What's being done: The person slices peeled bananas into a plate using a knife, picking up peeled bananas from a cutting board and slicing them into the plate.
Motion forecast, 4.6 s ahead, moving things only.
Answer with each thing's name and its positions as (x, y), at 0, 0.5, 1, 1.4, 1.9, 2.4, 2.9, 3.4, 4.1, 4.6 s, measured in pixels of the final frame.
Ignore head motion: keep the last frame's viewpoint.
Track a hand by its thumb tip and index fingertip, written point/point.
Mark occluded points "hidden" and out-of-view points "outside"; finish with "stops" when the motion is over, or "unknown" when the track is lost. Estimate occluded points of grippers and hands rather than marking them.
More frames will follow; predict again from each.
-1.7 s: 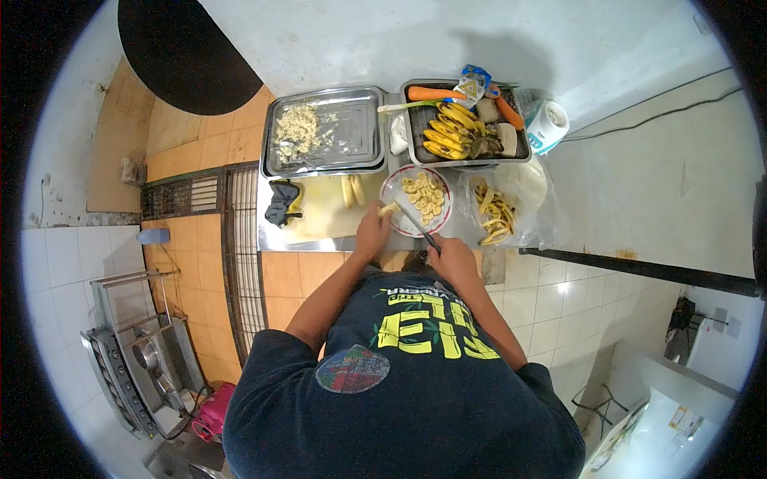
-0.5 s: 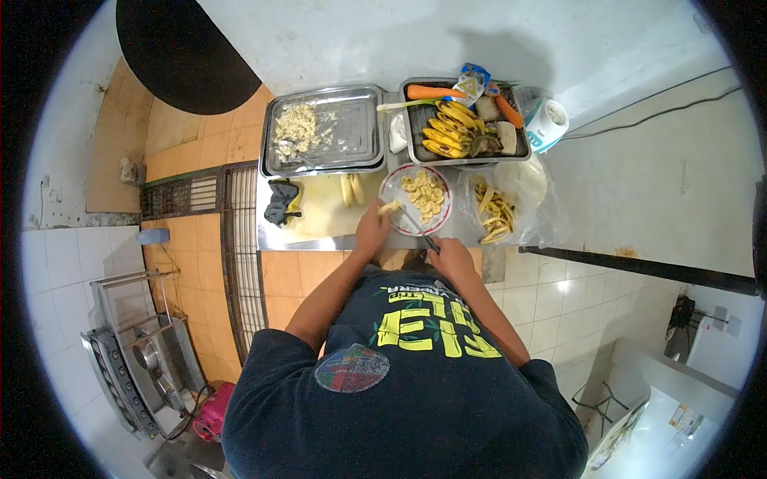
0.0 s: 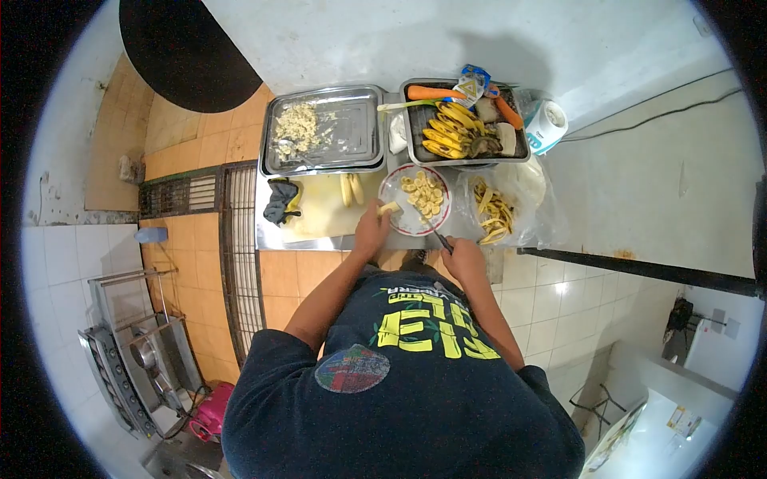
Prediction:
black-handled kitchen knife: (433, 229) (424, 229) (419, 232) (418, 232) (417, 232) (417, 232) (433, 225) (439, 224) (420, 231) (420, 232)
right hand: (443, 251)/(447, 243) (434, 250)/(437, 239) (429, 253)/(433, 242) (430, 253)/(433, 245) (428, 255)/(433, 248) (428, 255)/(434, 248) (443, 248)/(447, 241) (446, 245)/(450, 239) (431, 255)/(435, 247) (429, 259)/(433, 254)

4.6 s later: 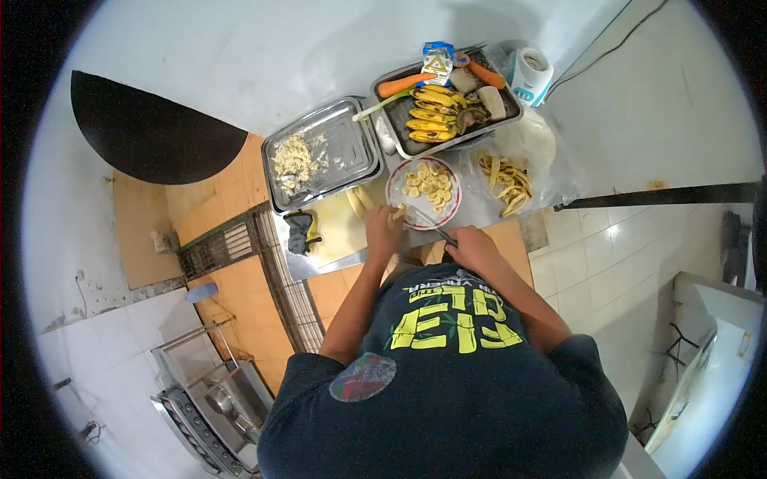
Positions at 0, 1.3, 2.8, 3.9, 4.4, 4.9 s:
black-handled kitchen knife: (433, 225) (440, 220) (447, 215) (456, 214) (456, 215) (442, 213)
peeled banana: (398, 213) (401, 209) (404, 215) (418, 210) (418, 208) (407, 212)
left hand: (401, 220)/(396, 212) (405, 215)/(398, 201) (403, 225)/(402, 213) (422, 219)/(415, 211) (425, 216)/(414, 209) (413, 216)/(403, 211)
right hand: (448, 249)/(452, 243) (454, 238)/(460, 236) (463, 230)/(477, 224) (470, 224)/(483, 221) (468, 227)/(478, 224) (458, 227)/(470, 227)

